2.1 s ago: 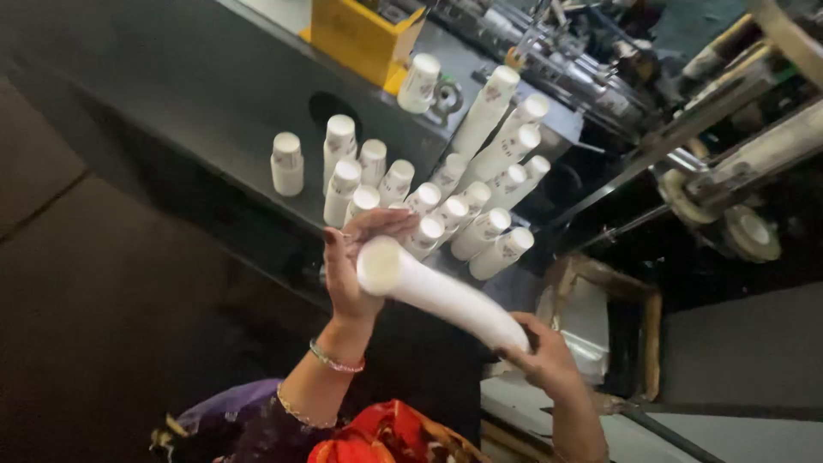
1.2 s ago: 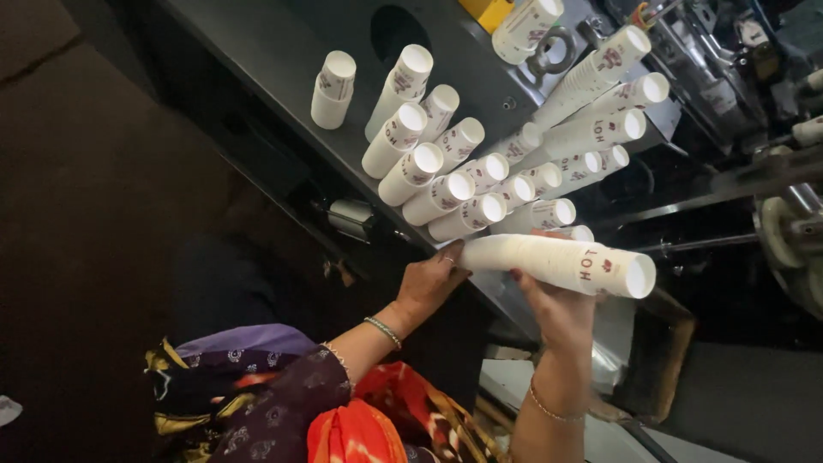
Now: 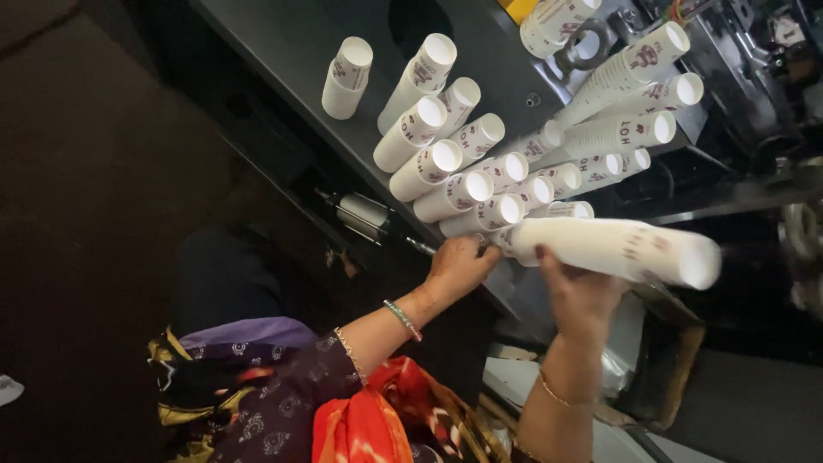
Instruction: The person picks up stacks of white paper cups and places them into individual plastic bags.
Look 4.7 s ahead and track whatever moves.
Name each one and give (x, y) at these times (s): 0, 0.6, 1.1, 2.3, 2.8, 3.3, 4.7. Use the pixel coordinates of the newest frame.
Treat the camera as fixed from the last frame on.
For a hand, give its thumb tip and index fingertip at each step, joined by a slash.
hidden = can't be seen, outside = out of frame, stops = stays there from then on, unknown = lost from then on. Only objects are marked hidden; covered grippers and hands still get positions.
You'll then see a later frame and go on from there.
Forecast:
long stack of white paper cups: (604, 250) (541, 266) (550, 266) (525, 267) (542, 294) (529, 258) (535, 251)
short stack of white paper cups: (346, 78) (346, 78) (346, 78) (355, 69) (510, 297) hidden hidden
left hand: (500, 250)/(484, 252) (487, 263)/(474, 263) (520, 278)/(502, 283) (359, 111)/(336, 84) (499, 311)/(505, 284) (491, 268)/(481, 264) (380, 340)/(376, 339)
right hand: (536, 251)/(564, 228) (501, 279)/(508, 268) (549, 280)/(570, 249) (514, 279)/(530, 259) (526, 313)/(547, 280) (521, 274)/(545, 256) (647, 136)/(676, 121)

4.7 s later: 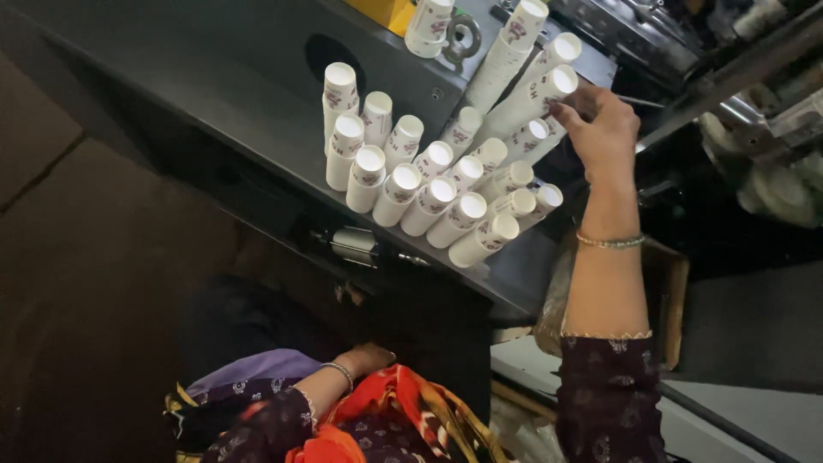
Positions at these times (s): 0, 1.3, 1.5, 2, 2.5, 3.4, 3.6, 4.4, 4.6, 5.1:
stack of white paper cups: (530, 105) (604, 211) (523, 272) (511, 260) (509, 260) (520, 256) stops
clear plastic bag: hidden hidden hidden hidden hidden hidden hidden (560, 340) (532, 358) (497, 352)
left hand: (390, 366)/(387, 367) (376, 354)/(377, 355) (372, 344)/(360, 347) (378, 343)/(380, 313) (426, 310)/(420, 309) (372, 333)/(368, 333) (370, 330)/(364, 331) (523, 323)/(522, 302) (539, 339)/(541, 326) (484, 318)/(494, 305)
right hand: (554, 110)/(576, 90) (568, 231)/(595, 194) (497, 285)/(517, 265) (510, 280)/(523, 262) (523, 267)/(544, 246) (597, 117)/(619, 109) (634, 220)/(631, 208) (594, 326)/(583, 325) (553, 340)/(544, 338) (526, 355)/(521, 352)

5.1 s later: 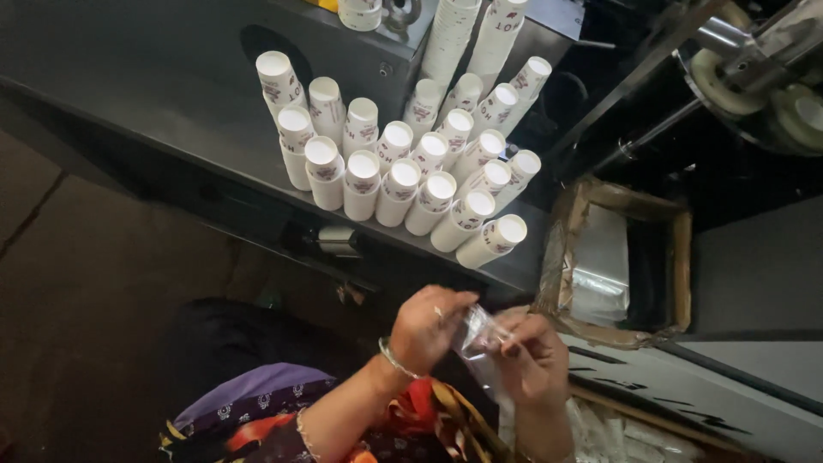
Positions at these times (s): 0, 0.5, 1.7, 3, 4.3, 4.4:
stack of white paper cups: (491, 242) (491, 242) (467, 364) hidden hidden hidden
clear plastic bag: (482, 347) (487, 316) (477, 341) hidden hidden hidden
clear plastic bag: hidden hidden hidden (577, 297) (466, 346) (473, 356)
left hand: (467, 313)/(475, 299) (487, 337)/(487, 328) (484, 345)/(487, 320) (504, 291)/(505, 285) (480, 306)/(469, 312) (482, 324)/(471, 325)
right hand: (511, 348)/(507, 344) (483, 303)/(485, 308) (526, 287)/(527, 285) (614, 292)/(610, 284) (530, 181)/(539, 168) (521, 186)/(535, 171)

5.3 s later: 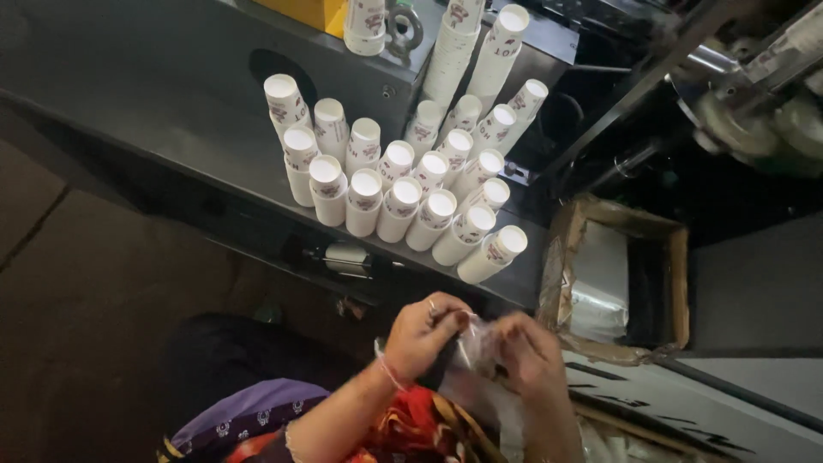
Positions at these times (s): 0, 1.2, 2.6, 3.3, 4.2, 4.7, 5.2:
long stack of white paper cups: (463, 235) (463, 235) (463, 235) (463, 235) (463, 235) (471, 262) (449, 346)
stack of white paper cups: (492, 255) (463, 332) hidden hidden hidden hidden hidden
clear plastic bag: (476, 358) (456, 345) hidden hidden hidden hidden hidden
clear plastic bag: hidden hidden (592, 271) (525, 368) (482, 341) (507, 283) (450, 373)
left hand: (460, 319)/(466, 313) (444, 295)/(445, 289) (461, 323)/(464, 329) (512, 314)/(513, 315) (479, 326)/(478, 318) (445, 254)/(449, 256) (442, 283)/(443, 275)
right hand: (511, 329)/(500, 340) (480, 286)/(481, 279) (585, 274)/(592, 271) (568, 368)/(543, 362) (487, 294)/(487, 295) (488, 237)/(486, 231) (476, 284)/(472, 277)

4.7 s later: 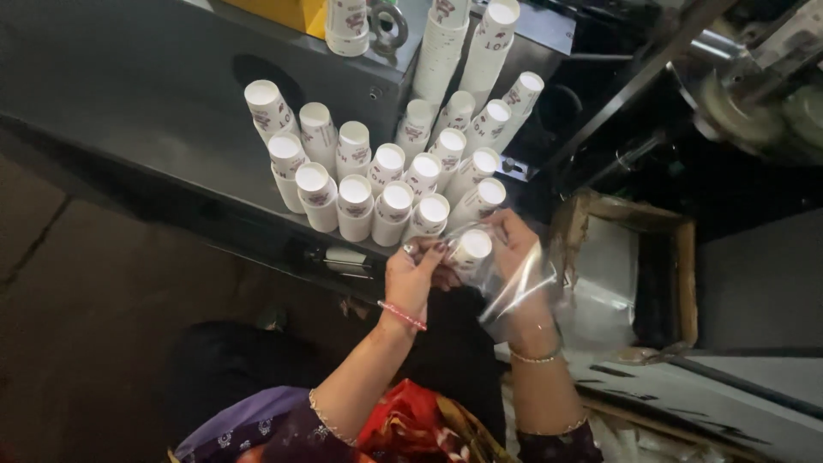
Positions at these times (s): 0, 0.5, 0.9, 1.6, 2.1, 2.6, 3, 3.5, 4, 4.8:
long stack of white paper cups: (465, 253) (447, 339) (474, 389) hidden hidden hidden hidden hidden hidden hidden
clear plastic bag: (504, 273) (450, 366) (463, 404) hidden hidden hidden hidden hidden hidden hidden
clear plastic bag: hidden hidden hidden (537, 340) (472, 345) (464, 337) (479, 321) (481, 325) (455, 353) (422, 379)
left hand: (439, 247)/(443, 248) (438, 276)/(439, 268) (499, 365)/(495, 335) (511, 311)/(513, 308) (442, 336)/(445, 326) (430, 312)/(438, 303) (416, 306)/(426, 301) (418, 321)/(419, 323) (435, 324)/(428, 315) (443, 317)/(447, 313)
right hand: (483, 227)/(480, 221) (472, 275)/(467, 268) (527, 334)/(532, 327) (564, 384)/(559, 378) (486, 351)/(484, 342) (488, 331)/(486, 335) (512, 316)/(514, 309) (512, 316)/(514, 306) (481, 330)/(481, 329) (447, 357)/(442, 339)

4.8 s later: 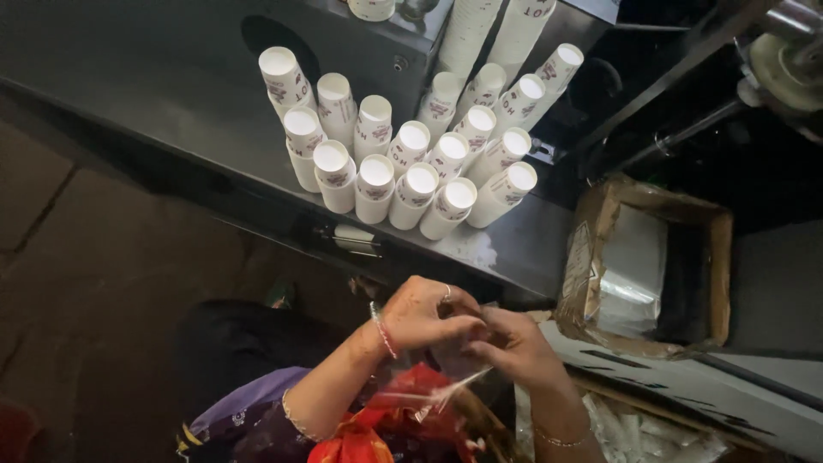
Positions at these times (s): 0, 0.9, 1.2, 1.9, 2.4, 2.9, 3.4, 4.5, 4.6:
stack of white paper cups: (503, 194) (503, 194) (503, 194) (503, 194) (503, 194) (503, 194) (457, 309) hidden hidden
clear plastic bag: (444, 373) (446, 353) (514, 322) (477, 331) (478, 354) (486, 298) (462, 324) hidden hidden
left hand: (469, 311)/(472, 306) (461, 309)/(460, 307) (483, 359)/(490, 348) (452, 300)/(472, 288) (464, 322)/(467, 331) (461, 275)/(466, 267) (439, 271)/(439, 264) (449, 245)/(451, 259) (450, 246)/(454, 258)
right hand: (470, 351)/(464, 332) (472, 337)/(476, 320) (557, 273)/(557, 271) (528, 273)/(504, 270) (475, 329)/(482, 328) (544, 253)/(542, 245) (479, 258)/(476, 249) (626, 326)/(571, 307) (483, 305)/(472, 288)

